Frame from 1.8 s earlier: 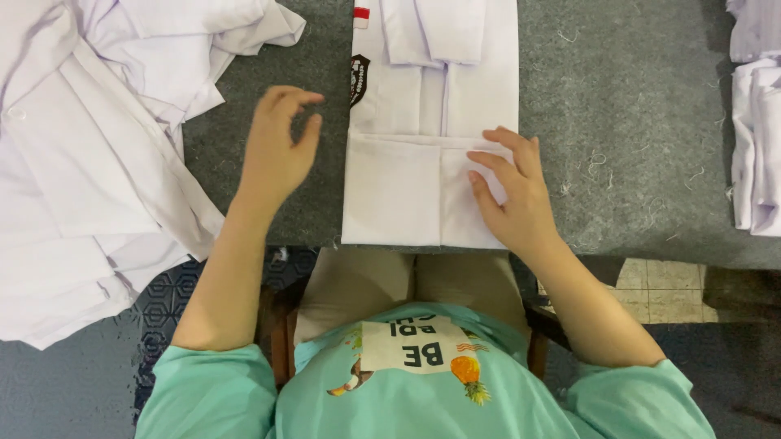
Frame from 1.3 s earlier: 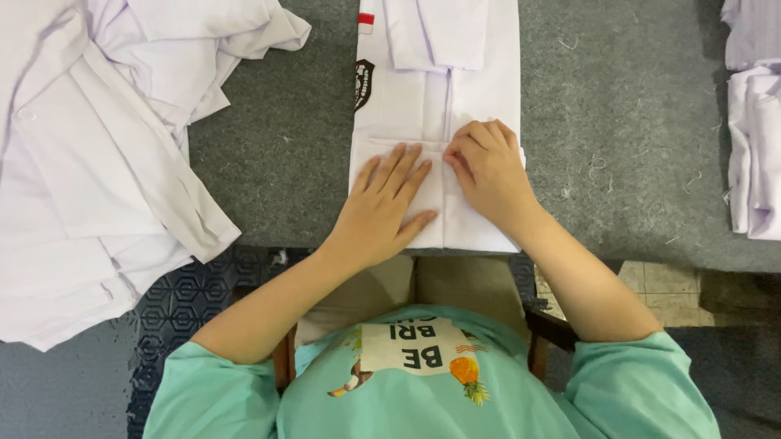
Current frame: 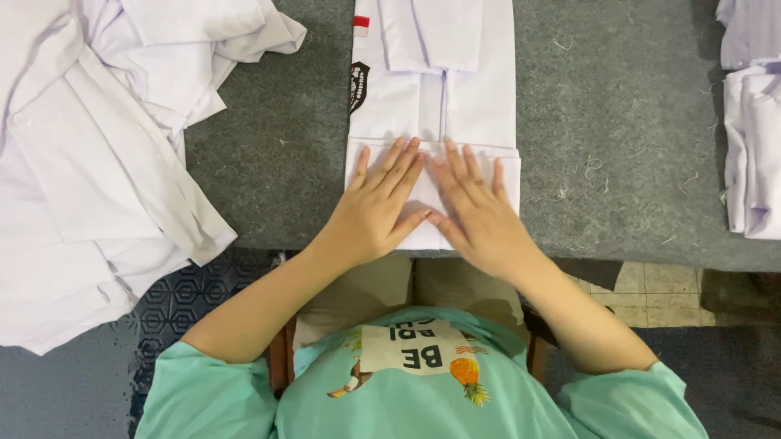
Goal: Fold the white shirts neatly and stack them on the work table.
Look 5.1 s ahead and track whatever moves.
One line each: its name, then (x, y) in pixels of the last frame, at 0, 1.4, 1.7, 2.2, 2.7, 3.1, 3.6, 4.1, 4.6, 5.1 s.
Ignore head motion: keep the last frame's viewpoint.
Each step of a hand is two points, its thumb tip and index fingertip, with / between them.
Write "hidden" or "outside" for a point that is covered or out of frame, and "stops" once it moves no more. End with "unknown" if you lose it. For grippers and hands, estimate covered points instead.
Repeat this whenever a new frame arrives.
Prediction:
left hand: (429, 215)/(425, 157) (333, 135)/(333, 134) (290, 125)/(288, 127) (374, 172)/(373, 139) (361, 160)/(360, 130) (355, 155)/(354, 141) (349, 148)/(355, 137) (352, 150)/(355, 141) (355, 154)/(356, 142) (458, 269)/(475, 220)
right hand: (426, 215)/(429, 161) (420, 226)/(411, 180) (420, 225)/(411, 180) (438, 217)/(437, 167) (543, 150)/(549, 162) (519, 177)/(522, 178) (577, 150)/(557, 142) (516, 156)/(517, 148) (512, 155)/(515, 150) (500, 149)/(500, 147)

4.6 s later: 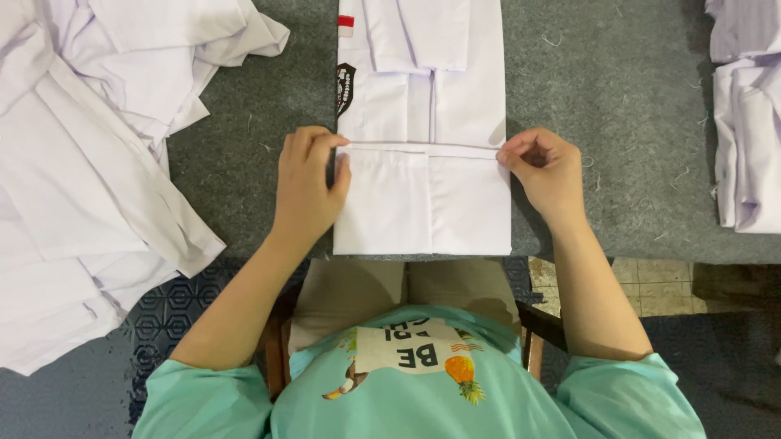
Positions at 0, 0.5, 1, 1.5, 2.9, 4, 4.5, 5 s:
white collared shirt with red flag patch: (422, 127) (421, 128) (422, 131) (422, 134) (423, 151) (425, 171) (425, 133) (421, 66)
left hand: (343, 159)/(343, 147) (450, 272)/(466, 223) (429, 269)/(452, 218) (381, 202)/(357, 146) (353, 279)/(375, 242) (333, 276)/(360, 255) (347, 197)/(334, 209) (341, 16)/(327, 49)
right hand: (502, 155)/(505, 150) (490, 149)/(490, 148) (576, 115)/(558, 149) (448, 200)/(449, 160) (502, 282)/(477, 247) (503, 276)/(482, 256) (526, 202)/(521, 192) (486, 32)/(486, 49)

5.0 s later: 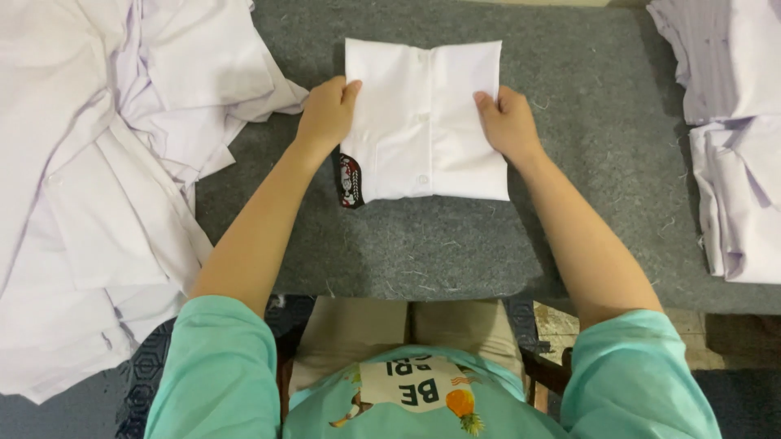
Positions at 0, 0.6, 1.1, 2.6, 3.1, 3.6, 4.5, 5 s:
white collared shirt with red flag patch: (425, 122) (427, 128) (416, 134) (401, 175) (402, 175) (400, 181) stops
left hand: (356, 80)/(342, 107) (414, 59)/(416, 47) (408, 61)/(400, 67) (355, 158)/(334, 123) (448, 114)/(427, 86) (473, 87)/(451, 109) (480, 97)/(448, 109) (475, 101)/(453, 115)
right hand: (482, 95)/(482, 108) (478, 92)/(480, 103) (488, 90)/(490, 101) (498, 89)/(488, 96) (475, 92)/(463, 88) (475, 93)/(468, 98) (495, 247)/(505, 258) (491, 248)/(504, 228)

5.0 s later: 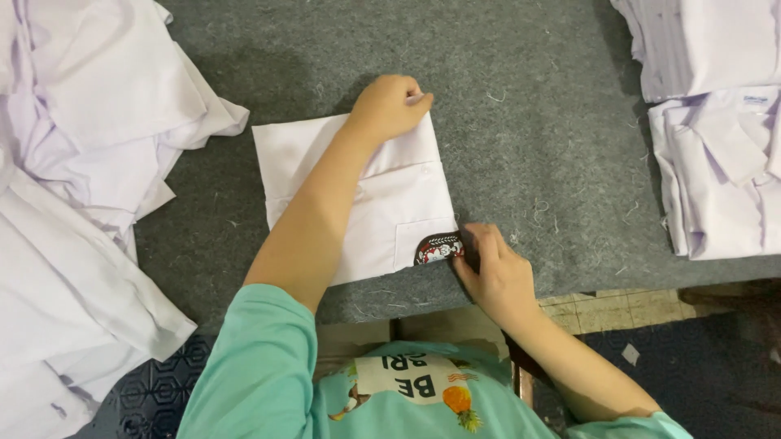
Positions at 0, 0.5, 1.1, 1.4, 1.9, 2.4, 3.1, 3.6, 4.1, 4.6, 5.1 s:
left hand: (429, 96)/(408, 113) (428, 105)/(427, 110) (457, 89)/(451, 83) (409, 189)/(394, 147) (322, 193)/(295, 155) (308, 191)/(275, 158) (276, 189)/(272, 196) (273, 181)/(266, 169) (267, 182)/(268, 180) (270, 198)/(268, 198) (268, 193)/(278, 209)
right hand: (460, 252)/(471, 231) (460, 250)/(438, 227) (438, 230)/(446, 182) (402, 219)/(420, 171) (396, 199)/(426, 156) (371, 175)/(401, 130) (368, 151)/(397, 113) (367, 156)/(383, 111) (362, 164)/(380, 127) (360, 172)/(368, 134) (318, 292)/(297, 224)

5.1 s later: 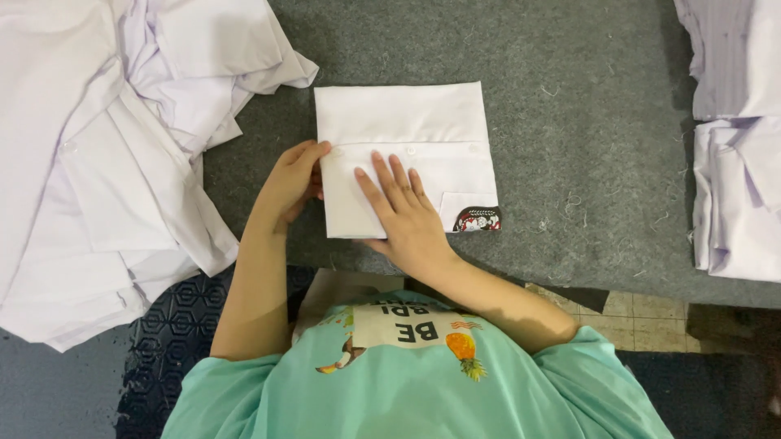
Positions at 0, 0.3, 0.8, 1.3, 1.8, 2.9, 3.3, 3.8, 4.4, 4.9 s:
white collared shirt with red flag patch: (406, 161) (411, 144) (426, 149) (422, 160) stops
left hand: (328, 144)/(333, 160) (289, 116)/(299, 125) (364, 136)/(329, 89) (359, 205)/(339, 190) (342, 231)/(337, 227) (357, 107)/(364, 92) (370, 115)/(368, 111) (371, 101)/(376, 98) (366, 111)/(367, 107) (361, 106)/(366, 103)
right hand: (360, 240)/(356, 172) (438, 192)/(401, 149) (487, 107)/(491, 91) (489, 210)/(503, 206) (498, 226)/(506, 231) (508, 125)/(501, 119) (480, 115)/(478, 111) (483, 111)/(480, 109) (484, 110)/(479, 106) (489, 98)/(479, 100)

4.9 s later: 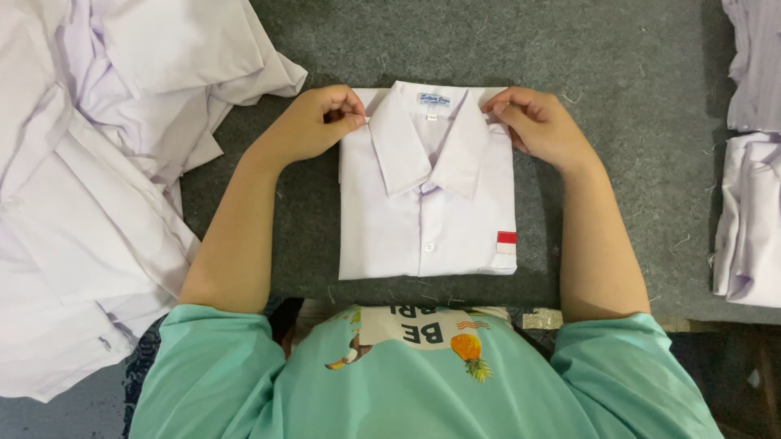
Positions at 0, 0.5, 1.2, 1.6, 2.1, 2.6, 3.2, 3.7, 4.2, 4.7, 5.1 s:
left hand: (357, 124)/(362, 119) (356, 126)/(359, 122) (355, 126)/(351, 142) (355, 121)/(355, 124) (350, 129)/(354, 117) (346, 125)/(351, 119) (348, 143)/(340, 120) (344, 121)/(336, 109) (344, 109)/(331, 104) (378, 165)/(375, 160) (343, 91)/(348, 91)
right hand: (501, 110)/(489, 111) (493, 111)/(489, 111) (506, 120)/(510, 136) (499, 133)/(507, 139) (506, 125)/(510, 106) (500, 128)/(507, 113) (507, 142)/(508, 122) (505, 128)/(507, 112) (506, 113)/(512, 106) (520, 97)/(519, 96) (520, 95)/(518, 96)

